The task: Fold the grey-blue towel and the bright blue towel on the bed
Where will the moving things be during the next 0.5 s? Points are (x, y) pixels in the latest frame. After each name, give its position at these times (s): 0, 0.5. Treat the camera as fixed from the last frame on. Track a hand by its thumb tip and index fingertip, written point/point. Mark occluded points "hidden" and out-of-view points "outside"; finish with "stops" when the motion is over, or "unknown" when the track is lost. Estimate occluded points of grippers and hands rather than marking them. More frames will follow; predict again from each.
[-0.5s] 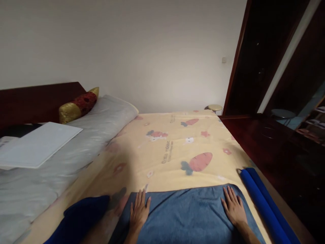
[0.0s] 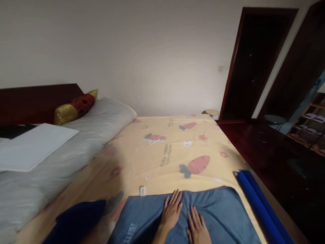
right hand: (187, 228)/(186, 212) (191, 241)/(184, 229)

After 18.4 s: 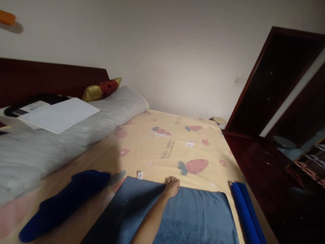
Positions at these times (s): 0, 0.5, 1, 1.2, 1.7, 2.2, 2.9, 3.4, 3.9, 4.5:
grey-blue towel: (170, 218) (170, 214) (190, 209) (185, 187) (184, 217) (191, 184) (182, 227) (181, 227) (181, 227) (180, 225)
left hand: (180, 187)/(180, 186) (178, 184)/(180, 186) (164, 152)/(162, 152) (149, 152)/(150, 150) (133, 170)/(135, 160) (153, 152)/(152, 149) outside outside outside/(163, 231) (164, 237)/(166, 220)

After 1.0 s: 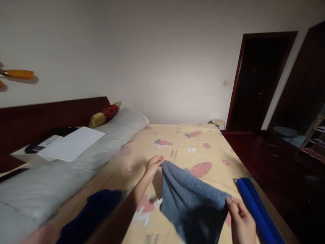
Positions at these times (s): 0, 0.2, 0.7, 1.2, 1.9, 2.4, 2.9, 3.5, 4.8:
grey-blue towel: (193, 203) (184, 183) (184, 205) (190, 181) (193, 228) (192, 229) (193, 229) (192, 228) (190, 214)
left hand: (165, 159)/(164, 160) (151, 159)/(152, 159) (139, 175)/(141, 167) (155, 160)/(154, 158) outside outside outside/(176, 234) (178, 241)/(178, 225) (176, 214)/(177, 202)
right hand: (229, 195)/(226, 192) (231, 172)/(230, 166) (228, 169)/(225, 166) (222, 155)/(222, 159) outside outside outside/(207, 228) (202, 237)/(204, 220) (200, 213)/(200, 200)

